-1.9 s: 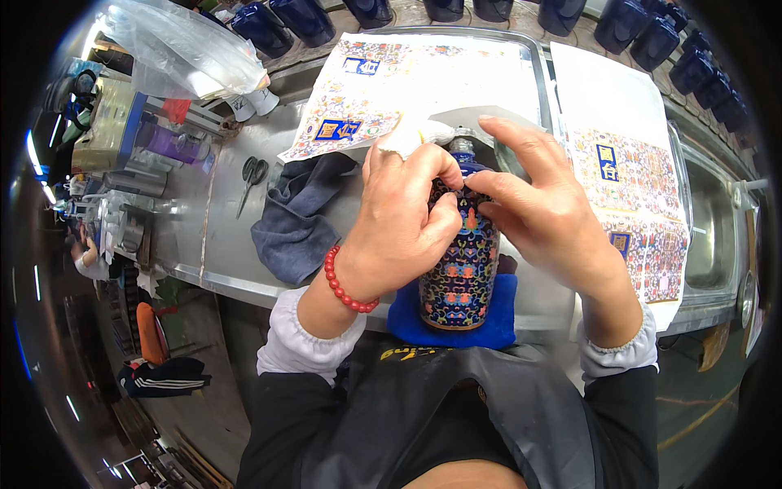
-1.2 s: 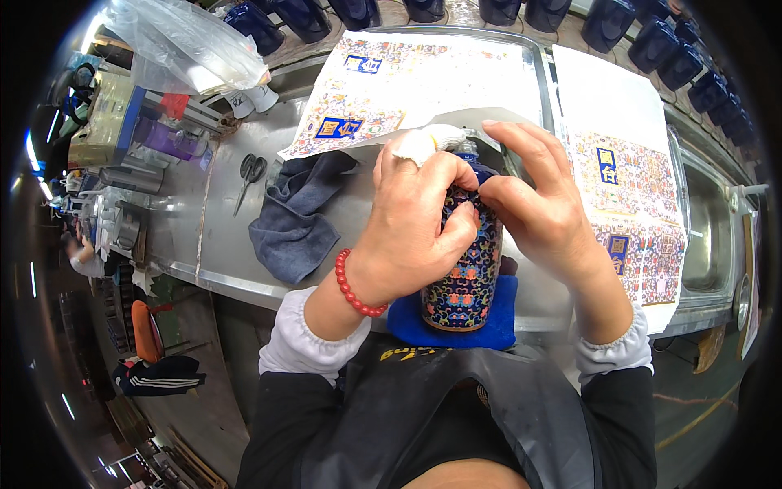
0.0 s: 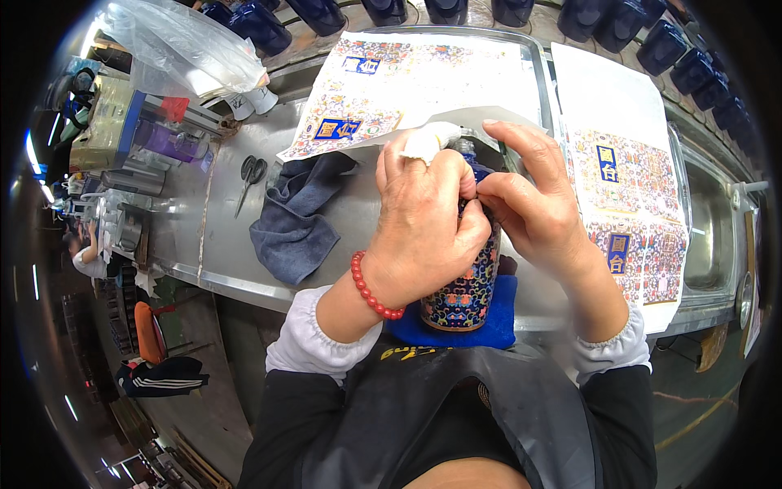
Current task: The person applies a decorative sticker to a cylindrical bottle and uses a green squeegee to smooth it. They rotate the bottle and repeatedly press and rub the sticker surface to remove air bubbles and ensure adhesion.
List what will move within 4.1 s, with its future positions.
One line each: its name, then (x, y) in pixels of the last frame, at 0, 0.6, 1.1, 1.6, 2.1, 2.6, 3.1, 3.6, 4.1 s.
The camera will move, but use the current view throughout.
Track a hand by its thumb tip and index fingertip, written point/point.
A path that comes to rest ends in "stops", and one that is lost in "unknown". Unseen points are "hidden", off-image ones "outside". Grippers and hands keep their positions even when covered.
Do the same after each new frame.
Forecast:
left hand: (467, 208)/(462, 188) (463, 207)/(460, 187) (463, 205)/(457, 191) (450, 199)/(446, 186) (453, 216)/(452, 184) (462, 244)/(445, 191) (459, 237)/(442, 189) (471, 231)/(456, 179) (464, 237)/(452, 180)
right hand: (490, 196)/(492, 184) (489, 194)/(490, 182) (489, 193)/(490, 180) (486, 190)/(486, 177) (501, 185)/(502, 166) (498, 221)/(486, 181) (492, 225)/(483, 180) (495, 227)/(491, 179) (490, 230)/(481, 184)

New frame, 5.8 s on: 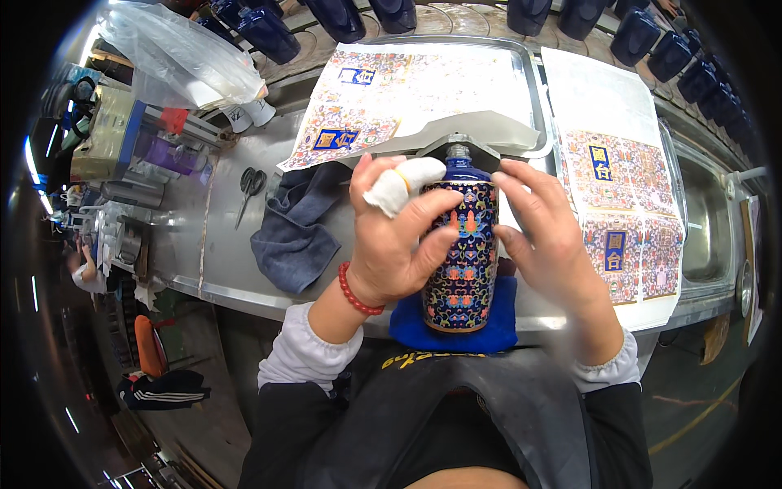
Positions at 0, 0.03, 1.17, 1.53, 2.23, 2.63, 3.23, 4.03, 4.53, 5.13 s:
green squeegee: hidden hidden (523, 176) (523, 176) (519, 158) (521, 156) (509, 142) (507, 148) (505, 148) (534, 163)
left hand: (459, 236)/(455, 193) (454, 224)/(451, 188) (442, 199)/(462, 186) (445, 203)/(463, 192) (441, 199)/(453, 180) (459, 199)/(465, 174) (447, 199)/(454, 181) (440, 206)/(445, 185) (440, 204)/(447, 183) (459, 194)/(448, 175)
right hand: (502, 222)/(500, 174) (505, 218)/(504, 172) (517, 178)/(506, 154) (518, 178)/(508, 153) (512, 159)/(502, 133) (510, 159)/(505, 138) (497, 153)/(480, 128) (492, 159)/(475, 135) (488, 160)/(473, 136) (530, 164)/(520, 138)

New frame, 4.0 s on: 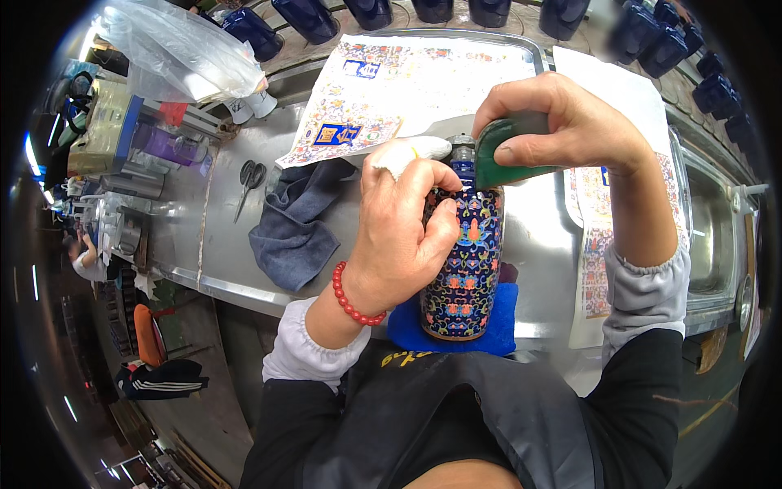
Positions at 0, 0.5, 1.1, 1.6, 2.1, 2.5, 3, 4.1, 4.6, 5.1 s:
green squeegee: (516, 153) (514, 153) (543, 171) (575, 253) (565, 269) (568, 269) (567, 269) (533, 147) (532, 169) (551, 237)
left hand: (443, 210)/(449, 189) (443, 208)/(451, 187) (464, 198)/(453, 179) (461, 196)/(448, 179) (458, 196)/(445, 179) (444, 204)/(448, 184) (451, 229)/(469, 185) (438, 229)/(440, 193) (452, 209)/(458, 189) (458, 191)/(452, 180)
right hand: (500, 165)/(482, 137) (495, 166)/(480, 139) (539, 172)/(529, 143) (575, 254)/(578, 222) (565, 269)/(566, 239) (568, 267)/(572, 238) (566, 267)/(571, 238) (527, 154)/(515, 134) (525, 181)/(519, 153) (551, 234)/(553, 211)

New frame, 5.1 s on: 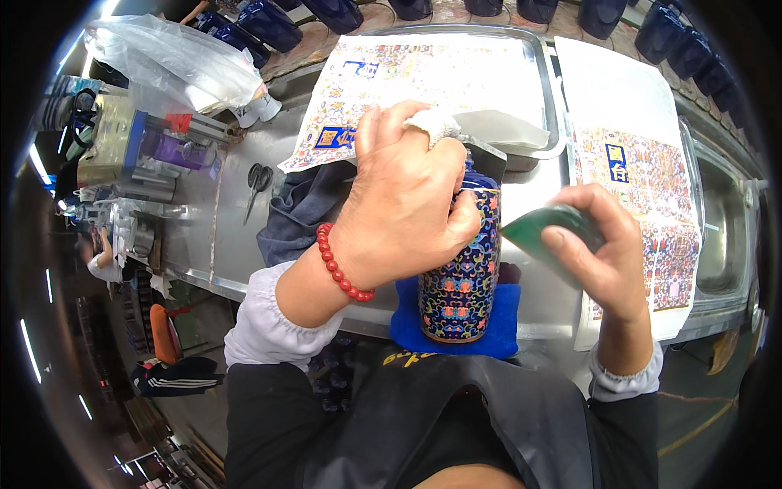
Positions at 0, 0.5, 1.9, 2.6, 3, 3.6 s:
green squeegee: (550, 238) (538, 288) (541, 288) (517, 244) (512, 238) (539, 229)
left hand: (454, 191)/(446, 181) (452, 194)/(440, 185) (456, 196)/(444, 181) (422, 201)/(422, 187) (424, 206)/(423, 191) (477, 275)/(490, 220)
right hand: (550, 235)/(552, 211) (534, 285)/(537, 264) (542, 282)/(543, 259) (526, 229)/(520, 185) (522, 226)/(517, 180) (549, 218)/(549, 174)

